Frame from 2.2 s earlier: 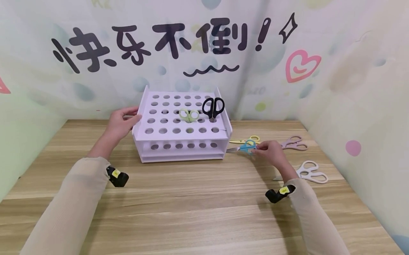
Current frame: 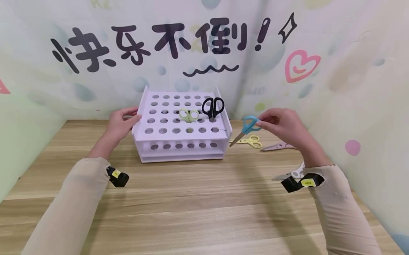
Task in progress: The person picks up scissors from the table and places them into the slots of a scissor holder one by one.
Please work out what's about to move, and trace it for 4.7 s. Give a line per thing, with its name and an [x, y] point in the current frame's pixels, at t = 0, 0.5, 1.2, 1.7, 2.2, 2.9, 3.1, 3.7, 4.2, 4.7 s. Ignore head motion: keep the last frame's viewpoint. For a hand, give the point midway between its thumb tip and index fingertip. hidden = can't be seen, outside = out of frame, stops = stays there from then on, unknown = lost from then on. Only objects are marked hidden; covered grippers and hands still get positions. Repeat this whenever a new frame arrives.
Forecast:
blue scissors: [246, 130] [228, 124] [199, 108] [189, 102] [175, 100] [170, 106] [168, 108] [164, 115] stops
right hand: [256, 124] [237, 116] [208, 100] [196, 94] [181, 92] [173, 100] [170, 101] [165, 108] [164, 113] [164, 112]

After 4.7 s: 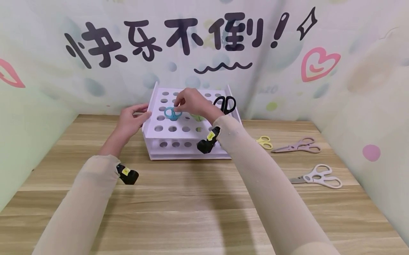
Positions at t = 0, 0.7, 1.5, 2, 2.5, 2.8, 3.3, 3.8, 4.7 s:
right hand: [174, 110] [178, 104] [201, 116] [228, 125] [250, 132] [264, 139] [286, 150] [305, 159] [328, 173]

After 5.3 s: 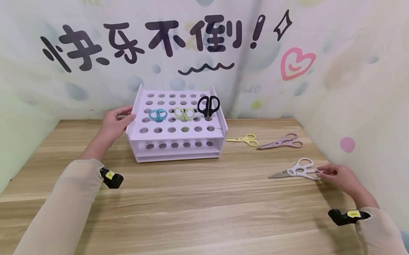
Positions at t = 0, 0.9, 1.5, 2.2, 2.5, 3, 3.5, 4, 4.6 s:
white kitchen scissors: [297, 171] [296, 171] [296, 170] [295, 168] [294, 168] [295, 166] [296, 162] [297, 158] [295, 155]
right hand: [316, 172] [314, 174] [313, 175] [315, 176] [315, 176] [318, 175] [322, 169] [326, 160] [325, 150]

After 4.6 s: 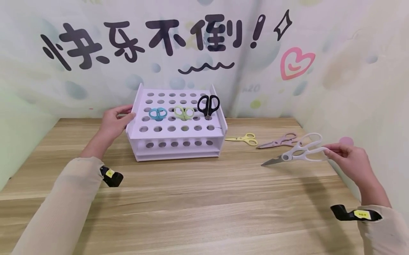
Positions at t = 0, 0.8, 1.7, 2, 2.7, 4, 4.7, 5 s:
white kitchen scissors: [294, 154] [278, 145] [246, 130] [235, 125] [230, 108] [224, 106] [215, 115] [214, 116]
right hand: [324, 149] [305, 134] [271, 112] [260, 106] [254, 84] [242, 85] [230, 95] [226, 97]

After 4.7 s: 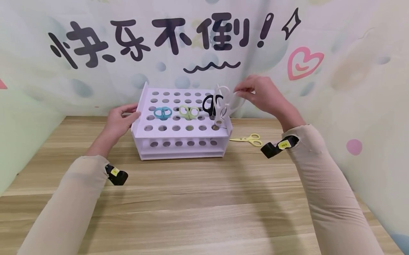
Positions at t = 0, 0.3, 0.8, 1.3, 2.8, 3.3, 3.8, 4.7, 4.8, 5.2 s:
right hand: [236, 94] [231, 97] [226, 99] [226, 100] [253, 103] [271, 117] [286, 128] [296, 140] [296, 141] [300, 142]

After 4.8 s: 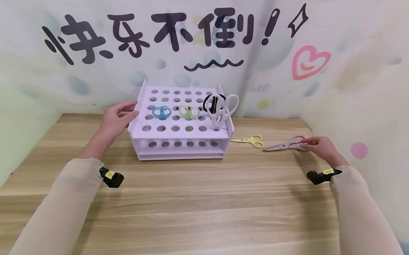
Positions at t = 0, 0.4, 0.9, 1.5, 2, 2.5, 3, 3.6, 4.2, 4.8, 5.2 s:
right hand: [299, 143] [304, 144] [304, 145] [305, 146] [304, 145] [303, 148] [301, 149] [302, 151] [309, 156] [312, 149] [316, 140]

